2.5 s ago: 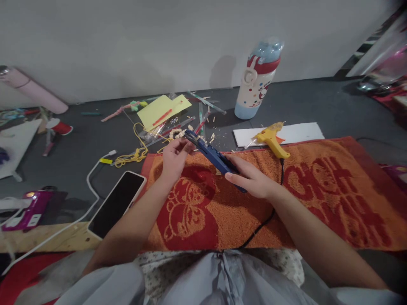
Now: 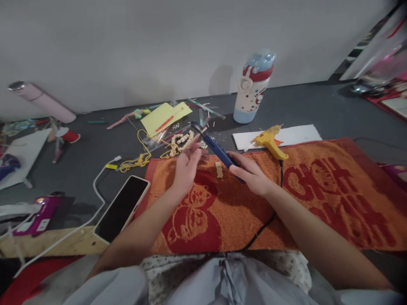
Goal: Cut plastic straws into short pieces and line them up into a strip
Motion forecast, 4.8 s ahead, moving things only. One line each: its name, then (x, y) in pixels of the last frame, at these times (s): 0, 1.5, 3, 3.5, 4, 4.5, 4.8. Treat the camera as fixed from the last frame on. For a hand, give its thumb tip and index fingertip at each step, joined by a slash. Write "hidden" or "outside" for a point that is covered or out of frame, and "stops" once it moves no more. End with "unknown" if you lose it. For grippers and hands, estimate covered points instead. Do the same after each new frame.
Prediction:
blue cutting pliers: (216, 148) (209, 152) (213, 156) (213, 156) (214, 155) (213, 152) (207, 155)
thin pale straw: (202, 134) (195, 134) (197, 143) (198, 144) (198, 143) (199, 136) (194, 140)
left hand: (199, 148)/(200, 145) (217, 162)/(216, 155) (198, 149)/(196, 157) (195, 153)/(196, 159) (196, 150)/(197, 157) (216, 159)/(216, 160) (217, 161)/(217, 158)
right hand: (229, 167)/(220, 156) (221, 170)/(213, 159) (227, 176)/(221, 160) (227, 175)/(222, 161) (226, 169)/(220, 161) (221, 165)/(217, 162) (216, 170)/(212, 160)

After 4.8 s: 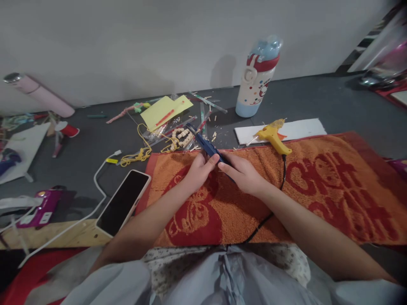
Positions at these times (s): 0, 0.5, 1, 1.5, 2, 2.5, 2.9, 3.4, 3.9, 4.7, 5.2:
blue cutting pliers: (209, 148) (207, 148) (208, 148) (215, 147) (213, 151) (215, 149) (220, 141) (220, 141) (223, 141) (227, 138) (225, 138)
thin pale straw: (195, 133) (195, 133) (195, 132) (197, 133) (196, 139) (194, 141) (188, 142) hidden hidden (215, 149) (214, 149)
left hand: (219, 154)/(219, 152) (221, 156)/(217, 154) (220, 155)/(217, 153) (198, 140)/(195, 135) (192, 147)/(195, 156) (194, 143)/(197, 153) (186, 138)/(189, 142) (188, 141)/(190, 137) (191, 139)/(193, 135) (213, 152)/(217, 148) unknown
right hand: (218, 164)/(213, 154) (218, 165)/(212, 157) (218, 164)/(212, 155) (225, 160)/(219, 158) (226, 167)/(218, 160) (229, 159)/(221, 160) (232, 153)/(230, 162) (232, 153)/(232, 164) (234, 153)/(232, 162) (237, 150)/(234, 158) (236, 150)/(233, 157)

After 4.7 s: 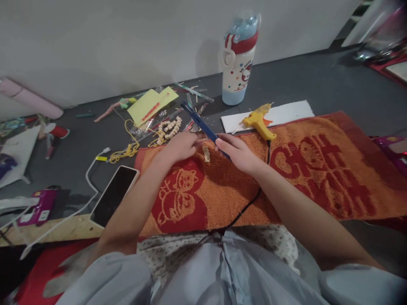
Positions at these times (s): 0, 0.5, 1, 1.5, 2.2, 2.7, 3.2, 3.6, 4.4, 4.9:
thin pale straw: (200, 141) (199, 141) (198, 141) (199, 142) (199, 143) (193, 131) (197, 144) (204, 164) stops

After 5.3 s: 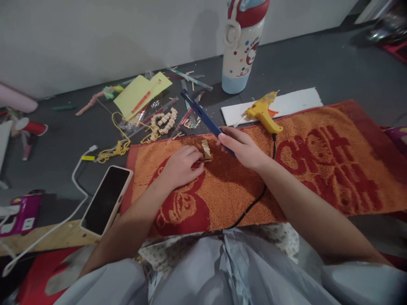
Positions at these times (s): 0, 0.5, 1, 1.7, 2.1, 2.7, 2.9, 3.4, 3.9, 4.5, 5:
blue cutting pliers: (206, 119) (205, 119) (204, 121) (205, 120) (207, 120) (193, 134) (192, 137) stops
thin pale straw: hidden hidden hidden hidden (189, 128) (155, 116) (154, 116) (156, 116) (162, 118) (164, 120) (168, 121)
left hand: (201, 162)/(202, 163) (198, 150)/(198, 151) (197, 148)/(197, 148) (199, 148)/(198, 149) (187, 132)/(186, 135) (154, 118)/(154, 125) (155, 117)/(155, 124) (159, 119)/(158, 125) (169, 126)/(164, 130) (170, 130)/(164, 130) (171, 125)/(166, 128)
right hand: (218, 135)/(214, 140) (217, 134)/(214, 141) (216, 134)/(213, 140) (216, 135)/(212, 139) (218, 135)/(214, 138) (208, 152)/(200, 142) (206, 154)/(199, 143) (206, 156)/(198, 141) (206, 159)/(199, 140) (206, 156)/(200, 140) (208, 152)/(200, 141)

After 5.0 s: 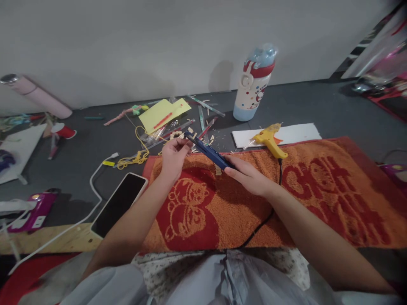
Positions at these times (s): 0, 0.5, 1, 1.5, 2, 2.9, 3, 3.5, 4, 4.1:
blue cutting pliers: (212, 154) (212, 154) (224, 153) (227, 159) (233, 155) (228, 138) (221, 139) (217, 139) (215, 143) (214, 142)
thin pale straw: (191, 138) (192, 138) (201, 144) (203, 152) (210, 148) (211, 116) (207, 120) (206, 120) (201, 125) (202, 124)
left hand: (194, 142)/(189, 144) (194, 141)/(189, 144) (188, 145)/(188, 141) (188, 151)/(190, 145) (188, 152)/(192, 148) (217, 151)/(219, 146) (226, 151)/(227, 148) (230, 150)/(228, 149) (231, 155)/(226, 153) (231, 155)/(227, 152)
right hand: (224, 168)/(216, 157) (225, 167)/(216, 158) (236, 162)/(228, 159) (239, 167)/(230, 164) (245, 163)/(236, 157) (234, 149)/(228, 152) (232, 152)/(223, 150) (229, 159)/(218, 148) (228, 164)/(218, 152) (227, 164)/(218, 152)

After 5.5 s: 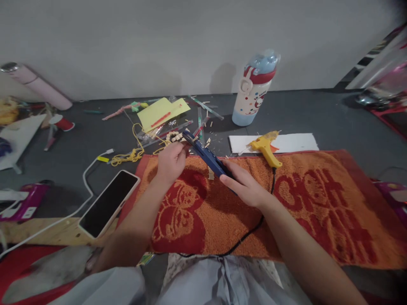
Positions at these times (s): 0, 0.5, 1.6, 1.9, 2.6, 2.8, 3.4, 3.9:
blue cutting pliers: (209, 158) (208, 158) (203, 152) (202, 152) (207, 157) stops
thin pale straw: (189, 145) (190, 145) (192, 135) (191, 136) (187, 138) (186, 140) stops
left hand: (184, 149)/(187, 156) (183, 148)/(189, 153) (218, 166)/(211, 156) (218, 166)/(210, 157) (188, 140)/(189, 138) (187, 141)/(188, 141) (186, 142)/(188, 143) (189, 143)/(189, 146)
right hand: (219, 177)/(214, 161) (220, 175)/(212, 165) (215, 174)/(203, 162) (215, 174)/(203, 164) (217, 173)/(208, 167) (216, 177)/(207, 167) (217, 179)/(207, 173) (217, 180)/(212, 163)

